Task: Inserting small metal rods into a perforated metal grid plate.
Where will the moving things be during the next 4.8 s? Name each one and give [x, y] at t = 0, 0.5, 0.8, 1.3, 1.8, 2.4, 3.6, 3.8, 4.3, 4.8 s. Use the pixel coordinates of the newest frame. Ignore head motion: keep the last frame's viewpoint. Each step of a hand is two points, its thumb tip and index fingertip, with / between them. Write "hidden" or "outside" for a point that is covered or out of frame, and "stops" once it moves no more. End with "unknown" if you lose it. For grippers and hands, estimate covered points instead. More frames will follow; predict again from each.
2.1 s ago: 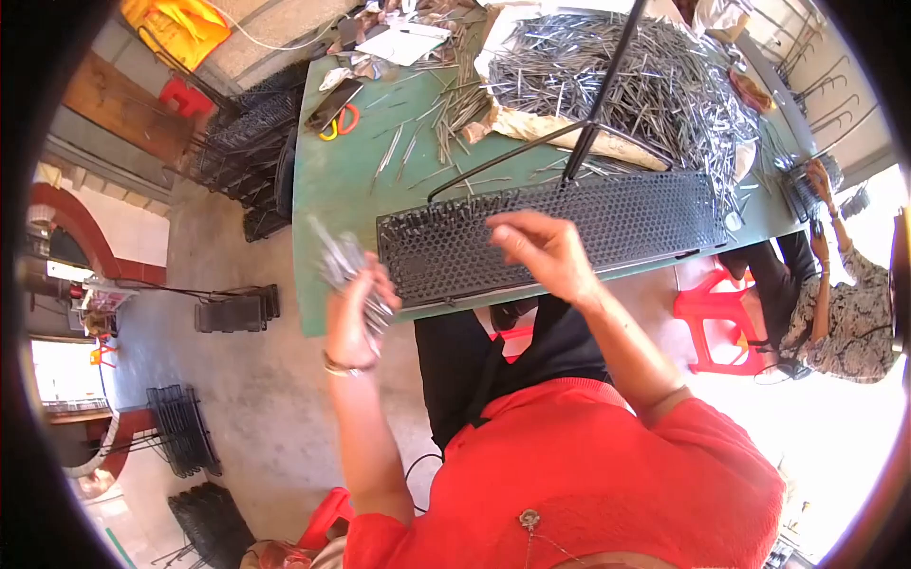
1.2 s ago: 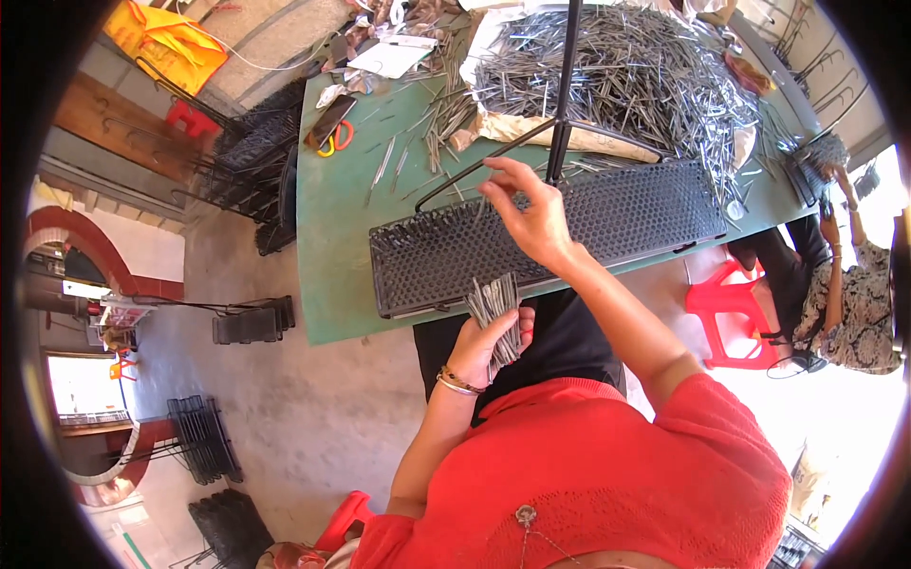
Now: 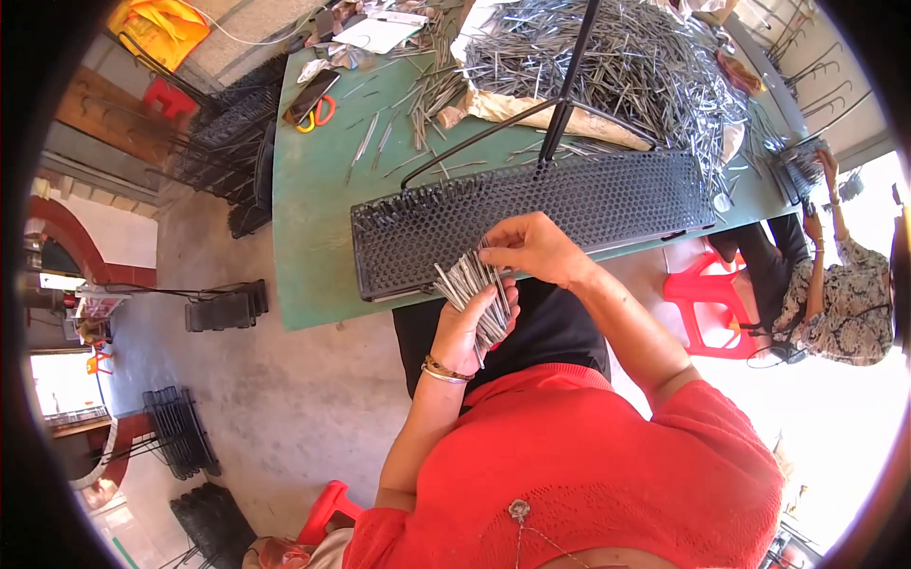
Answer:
bundle of thin metal rods: [475, 296] [477, 301] [480, 303] [481, 303] [475, 297] [484, 299] [468, 301] [462, 298] [434, 306] [422, 321]
few thin metal rods: hidden hidden hidden hidden hidden hidden hidden hidden [451, 263] [365, 209]
left hand: [493, 287]/[501, 275] [493, 294]/[496, 284] [496, 298]/[501, 286] [498, 301]/[504, 287] [492, 293]/[496, 278] [503, 293]/[507, 279] [485, 298]/[490, 285] [479, 296]/[485, 286] [449, 298]/[459, 285] [439, 313]/[441, 300]
right hand: [486, 255]/[486, 250] [475, 167]/[476, 155] [469, 169]/[471, 155] [467, 192]/[457, 173] [481, 238]/[484, 225] [498, 163]/[499, 150] [490, 185]/[491, 174] [484, 198]/[488, 182] [445, 254]/[448, 253] [363, 194]/[368, 184]

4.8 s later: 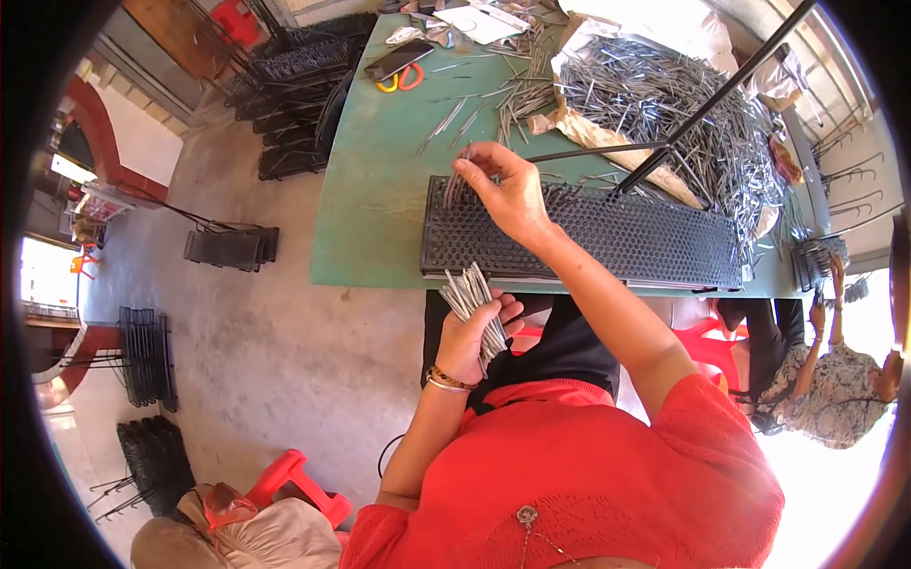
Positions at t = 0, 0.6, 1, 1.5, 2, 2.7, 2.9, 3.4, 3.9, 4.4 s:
few thin metal rods: [457, 181] [445, 189] [440, 192] [443, 192] hidden hidden hidden hidden hidden hidden
few thin metal rods: hidden hidden hidden hidden hidden hidden [491, 273] [490, 246] [477, 194] [470, 188]
right hand: [461, 166]/[466, 158] [449, 184]/[454, 169] [443, 195]/[445, 174] [444, 199]/[448, 178] [453, 194]/[446, 168] [472, 233]/[476, 224] [481, 266]/[487, 266] [486, 219]/[491, 219] [474, 185]/[476, 168] [471, 180]/[475, 163]

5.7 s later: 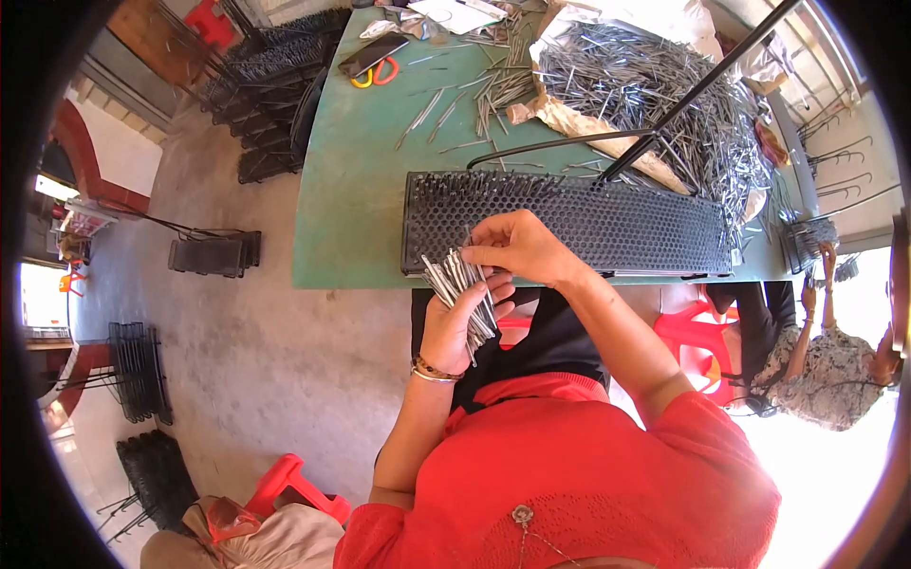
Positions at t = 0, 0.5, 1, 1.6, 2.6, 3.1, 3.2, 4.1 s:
few thin metal rods: hidden hidden hidden hidden [458, 267] [428, 188] [427, 190] hidden
left hand: [480, 284]/[487, 265] [488, 292]/[494, 281] [480, 292]/[488, 286] [476, 291]/[490, 283] [461, 285]/[462, 267] [462, 289]/[468, 280] [462, 292]/[469, 281] unknown
right hand: [467, 255]/[472, 254] [479, 171]/[484, 161] [468, 188]/[473, 164] [465, 207]/[463, 192] [454, 250]/[450, 248] [431, 168]/[434, 156] [431, 170]/[435, 158] [432, 192]/[425, 178]

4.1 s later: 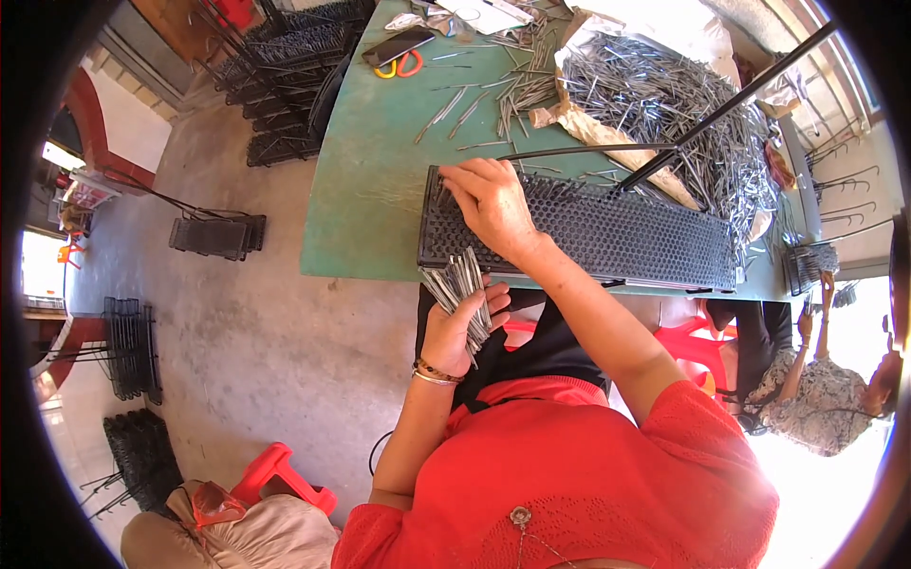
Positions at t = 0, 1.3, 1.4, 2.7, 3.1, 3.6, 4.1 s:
few thin metal rods: hidden hidden hidden hidden [495, 242] [481, 189] hidden
right hand: [453, 187]/[448, 172] [472, 178]/[475, 160] [472, 177]/[475, 159] [475, 216]/[475, 200] [496, 218]/[497, 214] [489, 181]/[494, 163] [481, 203]/[476, 180]

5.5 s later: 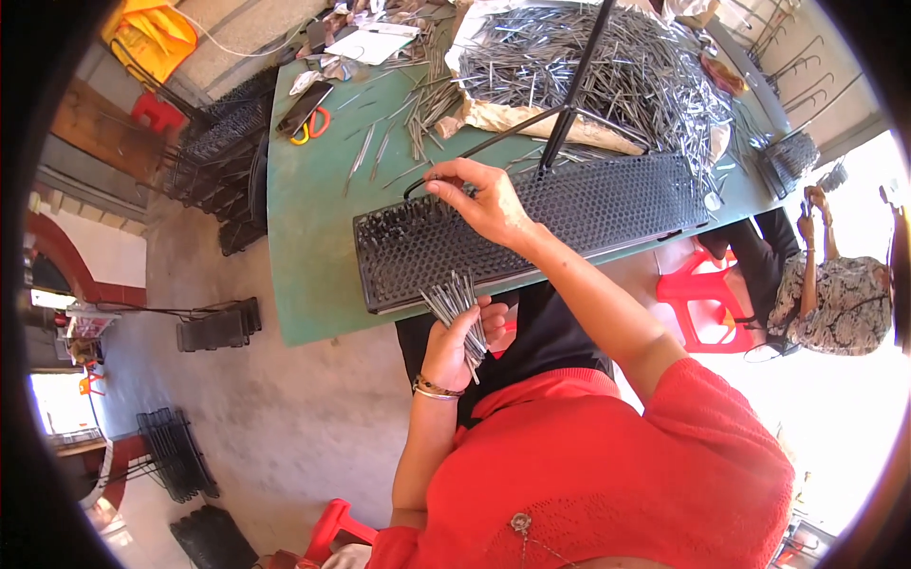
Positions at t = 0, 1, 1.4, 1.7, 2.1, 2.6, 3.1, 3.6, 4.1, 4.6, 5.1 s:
bundle of thin metal rods: [458, 314] [480, 313] [476, 306] [492, 287] [520, 294] [520, 296] [513, 297] [506, 299] [515, 290] stops
left hand: [474, 309]/[487, 299] [500, 307]/[505, 294] [492, 294]/[498, 283] [508, 278]/[514, 273] [536, 285]/[536, 275] [535, 289]/[535, 275] [532, 289]/[536, 281] stops
right hand: [433, 189]/[433, 177] [437, 220]/[428, 202] [475, 230]/[473, 211] [520, 257]/[519, 249] [540, 265]/[534, 262] [546, 271]/[543, 271] [542, 268]/[543, 257] [541, 265]/[536, 261] [514, 163]/[515, 146] [503, 176]/[500, 155] [507, 176]/[504, 157]

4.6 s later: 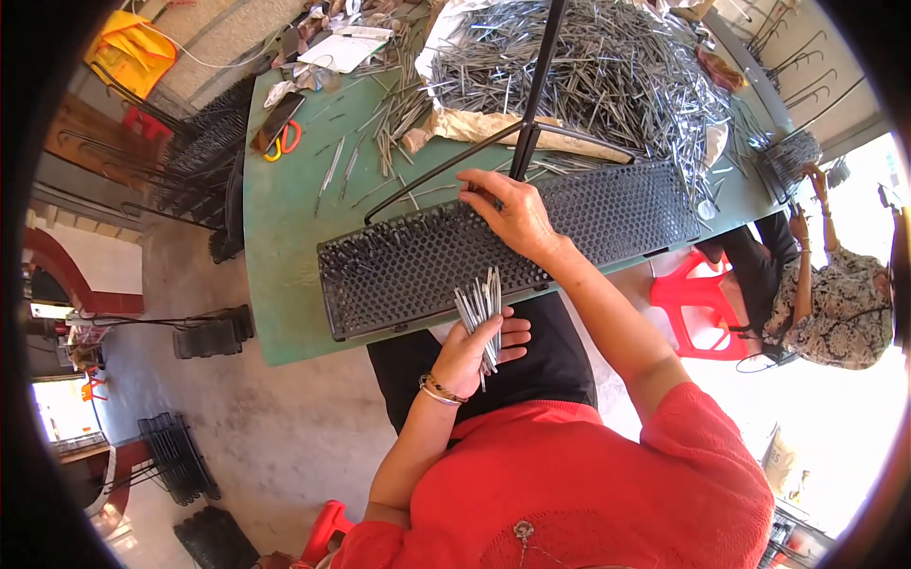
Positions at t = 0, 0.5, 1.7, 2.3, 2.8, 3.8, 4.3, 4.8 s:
bundle of thin metal rods: [481, 316] [481, 315] [465, 311] [467, 322] [468, 321] [461, 319] [468, 322] [468, 322]
few thin metal rods: hidden hidden [490, 237] [474, 199] [472, 198] hidden hidden hidden
few thin metal rods: hidden hidden hidden hidden hidden [481, 273] [472, 202] [448, 209]
left hand: [497, 315]/[511, 312] [498, 314]/[511, 307] [487, 310]/[499, 299] [487, 319]/[495, 309] [488, 319]/[498, 313] [485, 315]/[494, 303] [485, 318]/[497, 312] [486, 318]/[500, 315]
right hand: [467, 198]/[464, 176] [471, 199]/[467, 178] [498, 210]/[491, 208] [481, 185]/[478, 173] [476, 187]/[474, 178] [478, 250]/[476, 238] [475, 171]/[476, 150] [454, 199]/[452, 183]

